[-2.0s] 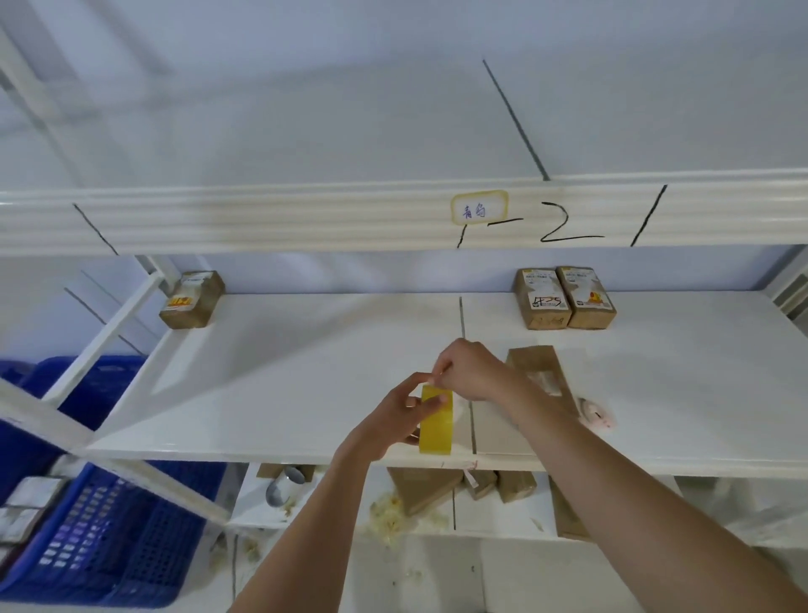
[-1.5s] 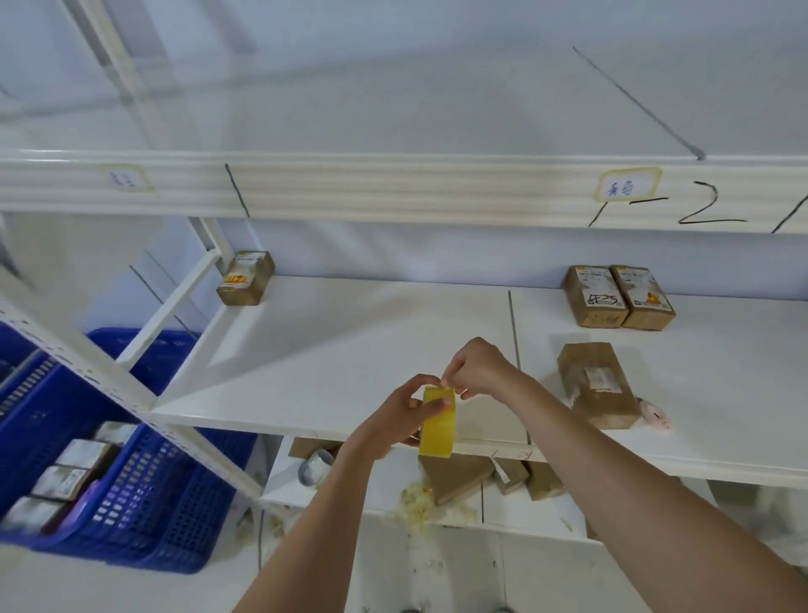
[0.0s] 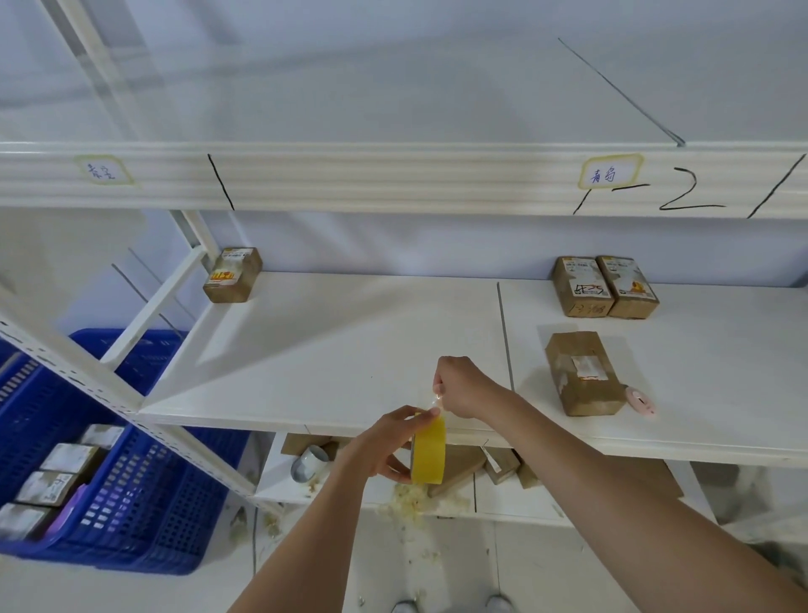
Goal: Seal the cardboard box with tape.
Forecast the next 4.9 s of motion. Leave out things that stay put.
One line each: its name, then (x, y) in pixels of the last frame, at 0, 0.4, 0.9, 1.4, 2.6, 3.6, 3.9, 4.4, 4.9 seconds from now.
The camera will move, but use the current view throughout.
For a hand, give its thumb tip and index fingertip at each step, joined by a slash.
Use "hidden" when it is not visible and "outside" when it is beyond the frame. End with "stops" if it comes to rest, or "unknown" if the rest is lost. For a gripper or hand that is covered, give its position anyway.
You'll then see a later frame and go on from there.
yellow tape roll: (428, 450) (437, 471) (422, 480) (419, 475) stops
left hand: (438, 405)/(429, 417) (446, 451)/(435, 448) (431, 452)/(404, 474) (427, 446)/(408, 477) (448, 457)/(456, 462) (466, 468)/(464, 446) (464, 472)/(461, 445) (472, 456)/(466, 446) (478, 466)/(446, 440)
right hand: (445, 392)/(439, 388) (442, 415)/(443, 403) (444, 416)/(440, 423) (449, 416)/(435, 416) (475, 460)/(474, 459) (469, 462)/(466, 455) stops

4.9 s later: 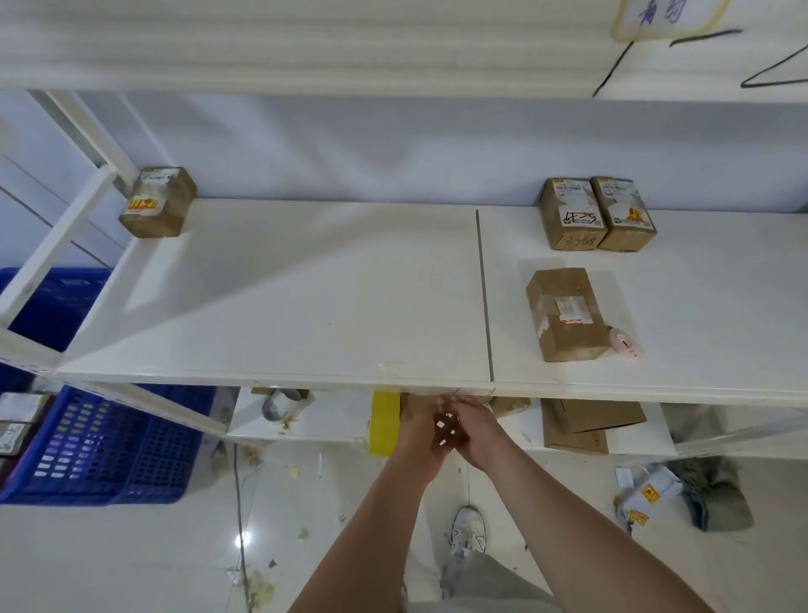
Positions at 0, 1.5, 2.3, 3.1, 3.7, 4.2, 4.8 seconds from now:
left hand: (446, 416)/(414, 389) (433, 422)/(439, 419) (428, 435)/(435, 433) (413, 374)/(417, 375) (466, 308)/(467, 320) (495, 325)/(494, 327) (555, 295)/(551, 295)
right hand: (434, 406)/(435, 398) (430, 424)/(434, 415) (442, 426)/(445, 421) (464, 379)/(453, 381) (492, 337)/(500, 330) (544, 340)/(548, 329) (615, 294)/(609, 289)

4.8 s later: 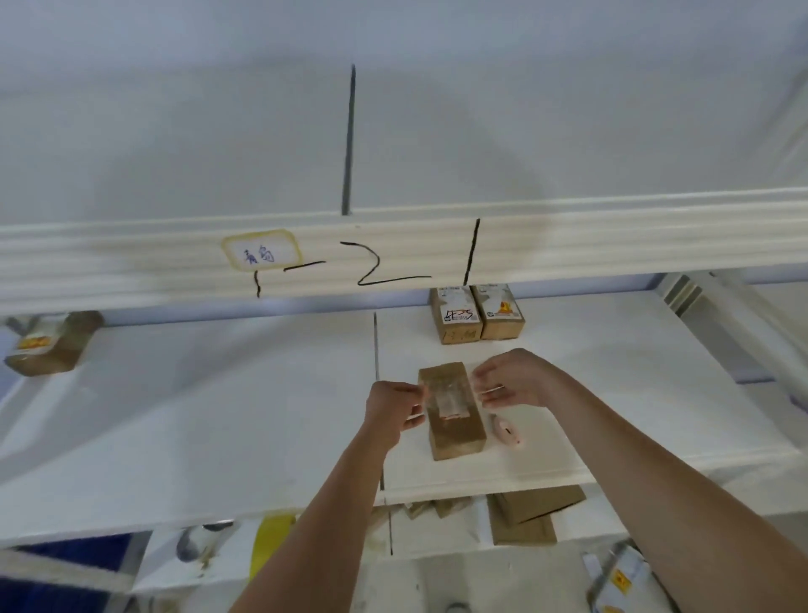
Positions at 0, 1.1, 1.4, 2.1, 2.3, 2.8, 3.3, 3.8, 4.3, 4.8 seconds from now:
left hand: (428, 395)/(425, 395) (425, 403)/(422, 407) (427, 405)/(422, 409) (431, 410)/(423, 416) (429, 408)/(424, 417) (419, 406)/(426, 417) (422, 408)/(434, 406) (446, 398)/(427, 409) (442, 387)/(420, 399) (439, 387)/(416, 394)
right hand: (478, 388)/(474, 383) (483, 396)/(483, 395) (485, 399)/(483, 396) (479, 405)/(475, 403) (477, 402)/(477, 404) (483, 405)/(478, 402) (482, 404)/(477, 398) (470, 399)/(481, 392) (453, 393)/(472, 403) (451, 391)/(475, 392)

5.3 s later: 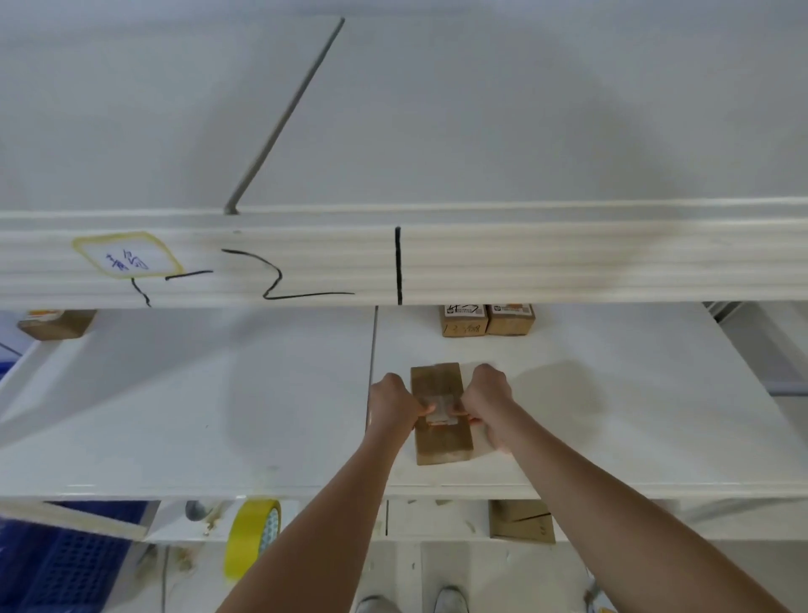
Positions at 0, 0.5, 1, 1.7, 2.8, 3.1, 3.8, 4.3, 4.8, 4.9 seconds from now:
yellow tape roll: (252, 537) (252, 537) (252, 537) (252, 537) (252, 537) (252, 537) (247, 547) (246, 549) (234, 566) (226, 557)
left hand: (438, 401)/(410, 397) (436, 426)/(410, 419) (441, 438)/(413, 431) (430, 397)/(409, 404) (215, 436)/(216, 466) (235, 496)/(227, 524) (249, 520)/(247, 523) (249, 520)/(245, 523) (244, 522)/(230, 533) (236, 510)/(226, 521)
right hand: (453, 408)/(468, 393) (448, 422)/(466, 406) (455, 435)/(466, 412) (461, 404)/(471, 412) (313, 462)/(309, 466) (292, 487)/(284, 492) (265, 466)/(268, 447) (276, 467)/(263, 468) (257, 474)/(246, 468) (251, 461)/(245, 457)

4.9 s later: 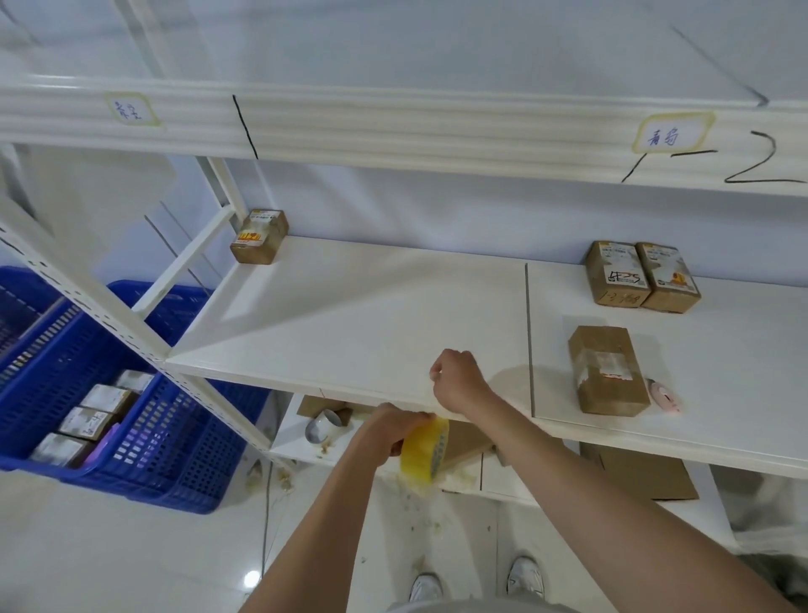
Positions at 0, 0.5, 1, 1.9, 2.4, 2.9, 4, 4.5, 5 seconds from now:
yellow tape roll: (423, 451) (479, 384) (564, 360) (541, 366) (539, 364) (539, 371) (553, 375) (554, 373) (539, 368)
left hand: (433, 415)/(417, 425) (493, 361)/(479, 375) (576, 339)/(560, 346) (587, 348)/(536, 341) (574, 348)/(536, 333) (572, 356)/(537, 342) (579, 359)/(547, 344) (575, 358)/(544, 342) (578, 346)/(540, 346)
right hand: (449, 377)/(438, 375) (538, 350)/(536, 338) (622, 336)/(622, 337) (645, 361)/(650, 368) (645, 364)/(647, 372) (633, 374)/(637, 380) (635, 361)/(639, 359) (599, 365)/(616, 369) (598, 372)/(623, 366)

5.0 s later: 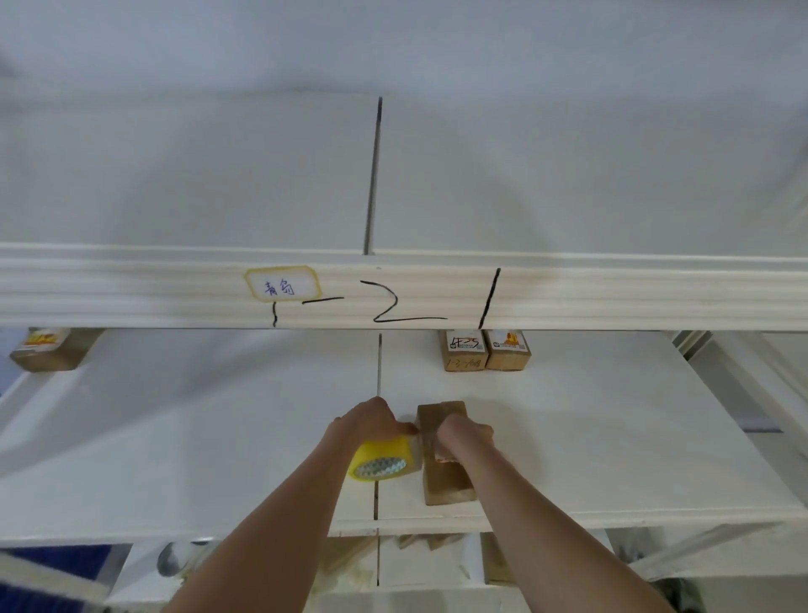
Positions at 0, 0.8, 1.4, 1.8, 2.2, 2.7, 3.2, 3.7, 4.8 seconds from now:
yellow tape roll: (383, 458) (380, 459) (365, 459) (368, 462) (368, 463) (371, 465) (373, 463) stops
brown cardboard box with small label: (447, 452) (441, 453) (449, 439) (442, 440) (432, 444) (431, 448) stops
left hand: (417, 427)/(387, 429) (409, 441)/(385, 437) (403, 441)/(373, 429) (404, 442)/(374, 431) (405, 446)/(375, 437) (411, 443)/(388, 444) (412, 442)/(389, 437) (411, 444)/(390, 443) (397, 442)/(380, 441)
right hand: (439, 452)/(467, 438) (432, 444)/(454, 426) (424, 433)/(471, 404) (424, 434)/(452, 425) (431, 440)/(432, 443) (434, 432)/(435, 445) (416, 439)/(441, 440) (430, 438)/(451, 395) (402, 434)/(421, 403)

